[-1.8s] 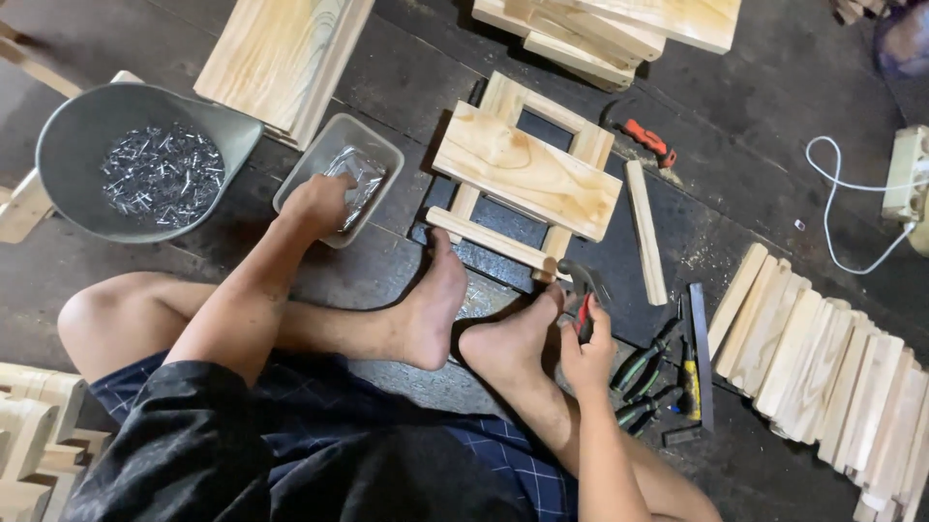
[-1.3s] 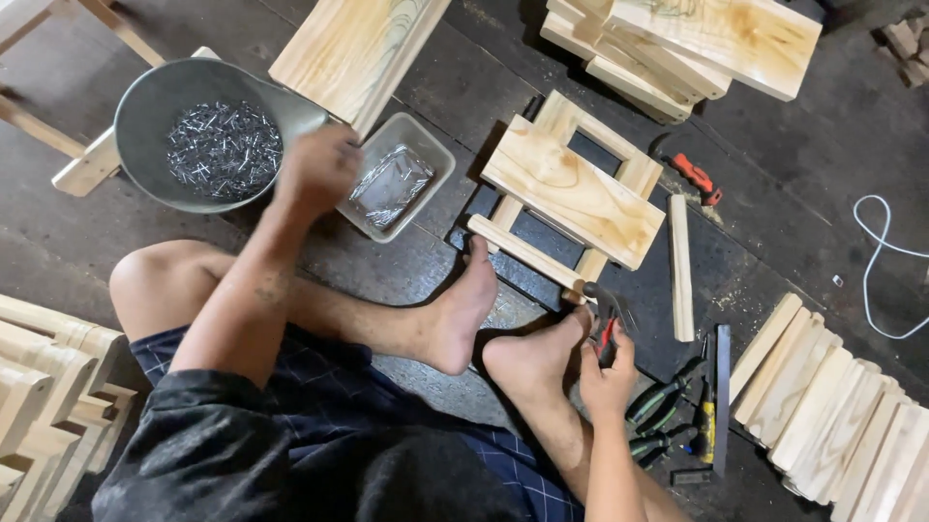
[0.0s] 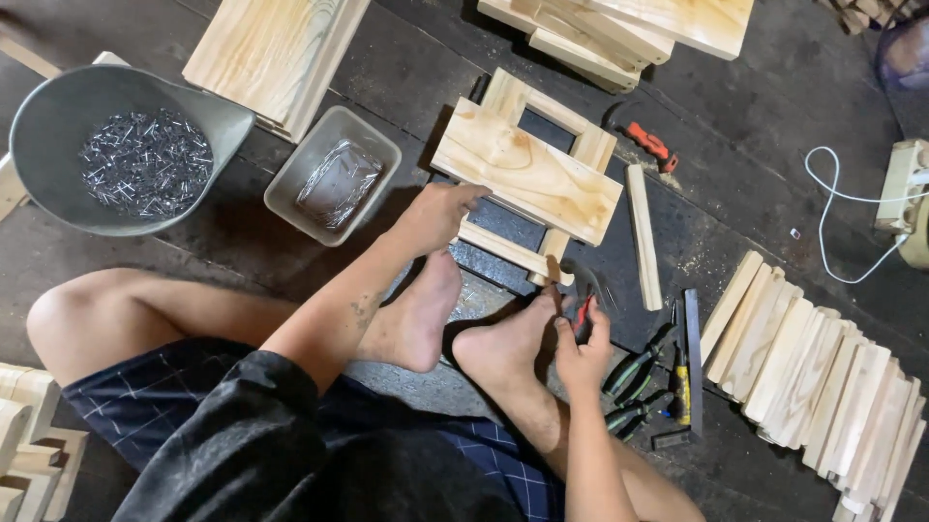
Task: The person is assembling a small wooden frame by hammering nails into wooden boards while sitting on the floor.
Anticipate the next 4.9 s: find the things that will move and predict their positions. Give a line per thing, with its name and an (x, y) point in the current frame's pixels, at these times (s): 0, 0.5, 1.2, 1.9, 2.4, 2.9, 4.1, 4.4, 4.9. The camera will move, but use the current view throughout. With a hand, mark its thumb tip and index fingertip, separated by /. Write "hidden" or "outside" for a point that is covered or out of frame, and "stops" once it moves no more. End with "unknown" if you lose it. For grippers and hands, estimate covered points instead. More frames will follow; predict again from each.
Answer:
claw hammer with red and black handle: (584, 304) (579, 303) (538, 271) (507, 250) (525, 271) (494, 250) (496, 247) (521, 250) (516, 246)
left hand: (466, 209)/(487, 193) (463, 216)/(488, 191) (464, 224)/(483, 200) (461, 228)/(477, 201) (446, 228)/(440, 201) (449, 226)/(444, 201) (445, 229)/(443, 212) (444, 225)/(443, 208) (443, 219)/(443, 204)
right hand: (564, 316)/(591, 298) (563, 318)/(585, 301) (520, 295)/(540, 274) (495, 272)/(505, 246) (507, 297)/(526, 267) (482, 271)/(491, 242) (481, 269)/(492, 256) (489, 260)/(514, 250) (484, 268)/(503, 259)

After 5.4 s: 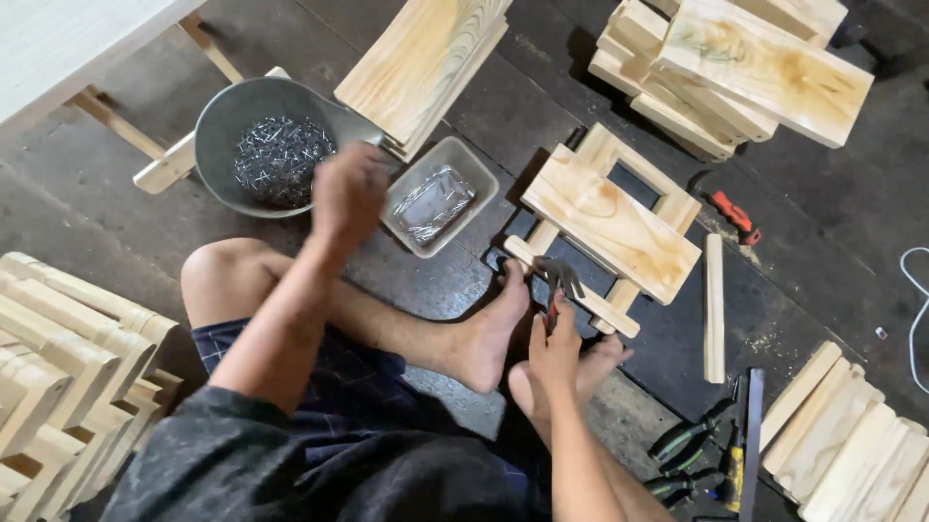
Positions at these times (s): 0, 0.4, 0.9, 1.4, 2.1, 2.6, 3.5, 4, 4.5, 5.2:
claw hammer with red and black handle: (556, 294) (557, 297) (582, 304) (593, 309) (589, 306) (586, 305) (572, 309) (567, 307) (578, 306) (553, 298)
left hand: (380, 171)/(380, 157) (310, 174)/(306, 176) (365, 169)/(365, 160) (546, 252)/(558, 252) (541, 265)/(541, 262) (536, 261)/(538, 262) (534, 268)/(530, 261) (526, 269)/(527, 265) (520, 259)/(524, 246) (521, 265)/(523, 249)
right hand: (542, 316)/(554, 300) (537, 318)/(554, 304) (556, 323)/(582, 301) (563, 315)/(596, 303) (559, 310)/(595, 298) (552, 314)/(587, 300) (547, 322)/(571, 305) (548, 322)/(567, 300) (554, 325)/(569, 317) (539, 323)/(548, 306)

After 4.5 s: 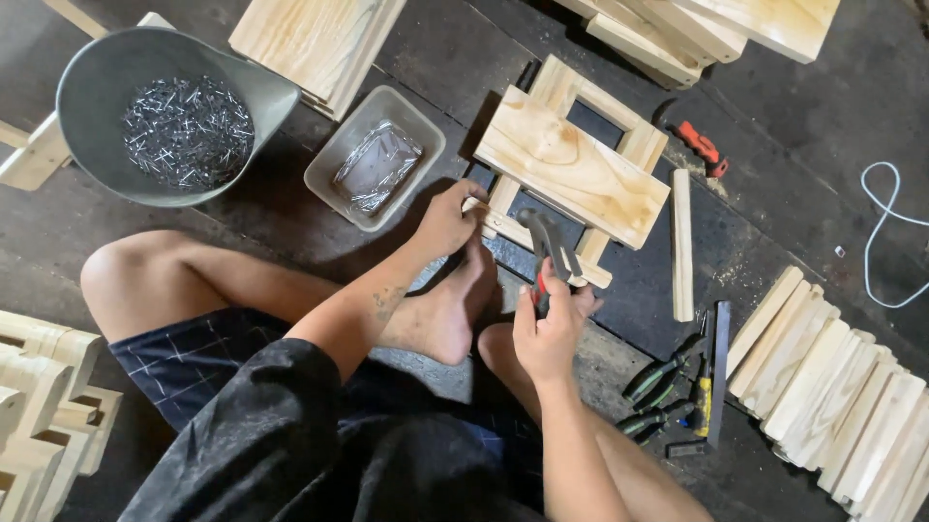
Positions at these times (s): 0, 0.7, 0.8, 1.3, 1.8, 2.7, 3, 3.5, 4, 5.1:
claw hammer with red and black handle: (546, 262) (519, 255) (549, 264) (552, 266) (542, 270) (625, 320) (637, 329) (646, 332) (643, 336) (606, 316)
left hand: (482, 214)/(486, 199) (484, 220)/(486, 203) (482, 216)/(484, 200) (483, 219)/(483, 201) (482, 218)/(483, 201) (215, 153)/(215, 153) (211, 144)/(198, 142) (511, 239)/(531, 240) (586, 275)/(591, 271) (574, 278)/(580, 269)
right hand: (522, 285)/(537, 276) (507, 283)/(515, 264) (518, 280)/(539, 270) (519, 283)/(541, 271) (509, 289)/(536, 269) (593, 337)/(624, 328) (608, 343)/(639, 337) (616, 343)/(656, 333) (615, 348)/(656, 337) (583, 336)/(599, 320)

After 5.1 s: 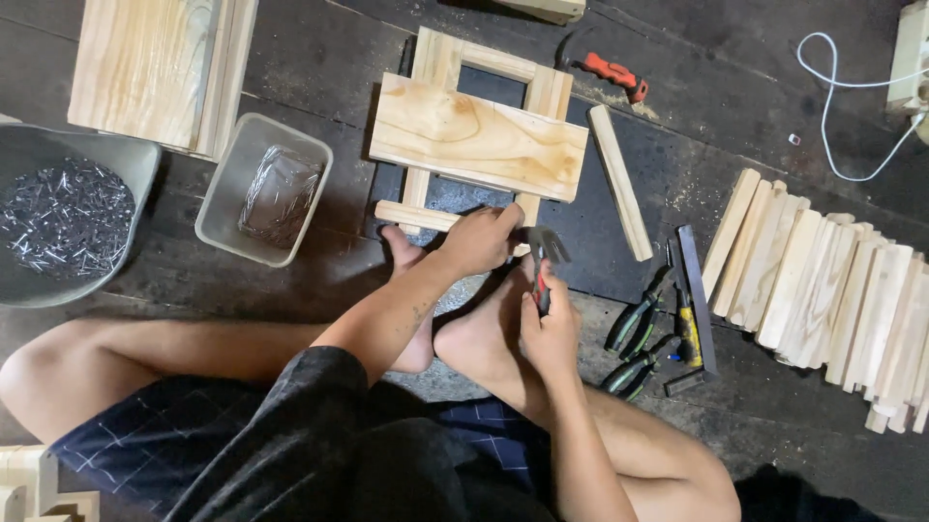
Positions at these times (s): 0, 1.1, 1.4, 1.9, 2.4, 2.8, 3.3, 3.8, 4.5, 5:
claw hammer with red and black handle: (543, 268) (544, 268) (547, 266) (552, 260) (563, 272) (564, 271) (543, 273) (557, 267) (599, 263) (594, 259)
wooden frame assembly: (478, 142) (478, 142) (478, 142) (478, 142) (478, 142) (478, 142) (478, 142) (478, 142) (483, 119) (514, 127)
left hand: (506, 238)/(509, 226) (495, 247)/(494, 227) (495, 244)/(495, 221) (485, 241)/(492, 215) (483, 236)/(490, 215) (486, 234)/(489, 216) (499, 226)/(493, 228) (483, 267)/(480, 267) (470, 254)/(506, 200) (533, 226)/(549, 195)
right hand: (526, 295)/(538, 274) (534, 293)/(542, 278) (535, 290)/(543, 275) (541, 288)/(547, 277) (543, 291)/(554, 285) (543, 290)/(555, 285) (536, 300)/(540, 276) (544, 288)/(559, 266) (595, 274)/(613, 264) (528, 268)/(558, 249)

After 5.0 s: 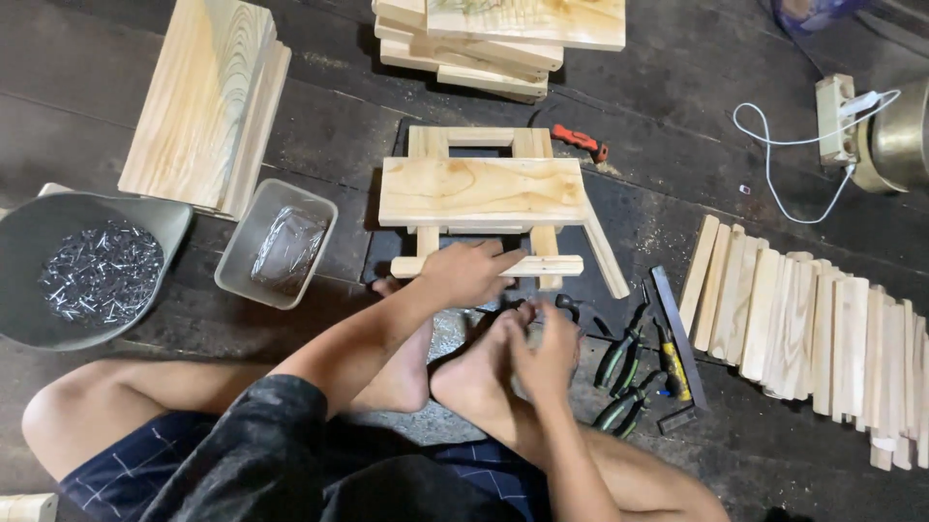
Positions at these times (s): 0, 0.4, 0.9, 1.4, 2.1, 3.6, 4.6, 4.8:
claw hammer with red and black handle: (566, 310) (568, 332) stops
wooden frame assembly: (482, 200) (535, 149) (459, 205) (467, 205) (467, 207) (469, 220) stops
wide pine board with orange stain: (525, 20) (525, 20) (525, 20) (525, 20) (525, 20) (482, 182) (494, 206) (494, 209)
short wooden spacer block: hidden hidden (469, 219) (469, 219) (447, 227) hidden hidden (384, 242)
left hand: (506, 282)/(517, 255) (503, 234)/(501, 189) (428, 260)/(421, 262) (466, 252)/(472, 217) (445, 261)/(441, 233) (384, 246)/(412, 197) (395, 231)/(414, 193) (413, 239)/(417, 200)
right hand: (506, 322)/(533, 303) (502, 276)/(515, 263) (484, 252)/(522, 215) (498, 259)/(524, 211) (504, 233)/(538, 203) (475, 243)/(469, 190) (501, 263)/(524, 236) (499, 264)/(522, 237)

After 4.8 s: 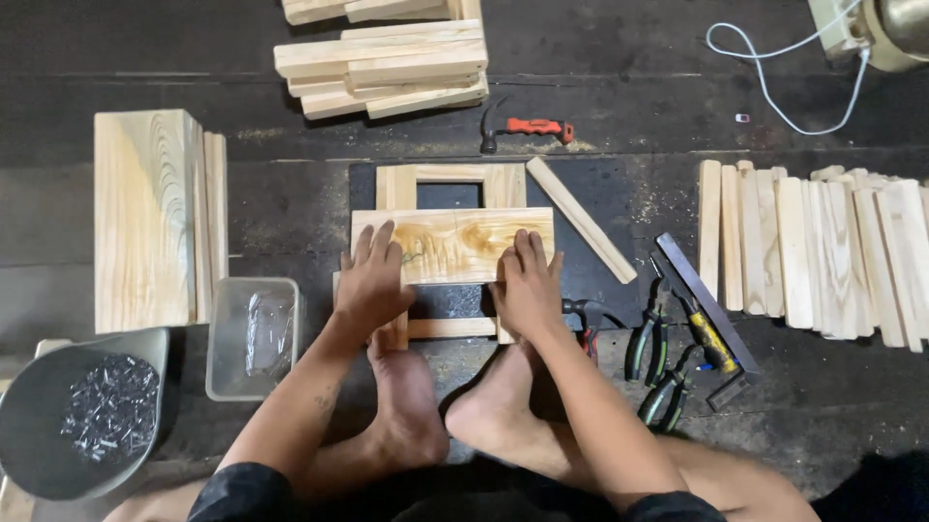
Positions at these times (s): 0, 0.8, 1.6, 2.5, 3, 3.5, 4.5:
left hand: (401, 289)/(391, 250) (378, 296)/(399, 254) (379, 299)/(396, 257) (374, 285)/(393, 254) (389, 292)/(392, 254) (240, 327)/(234, 302) (244, 337)/(252, 323)
right hand: (493, 287)/(509, 252) (508, 279)/(515, 261) (510, 284)/(515, 267) (492, 294)/(498, 275) (488, 289)/(497, 269) (584, 349)/(598, 335) (582, 346)/(592, 344)

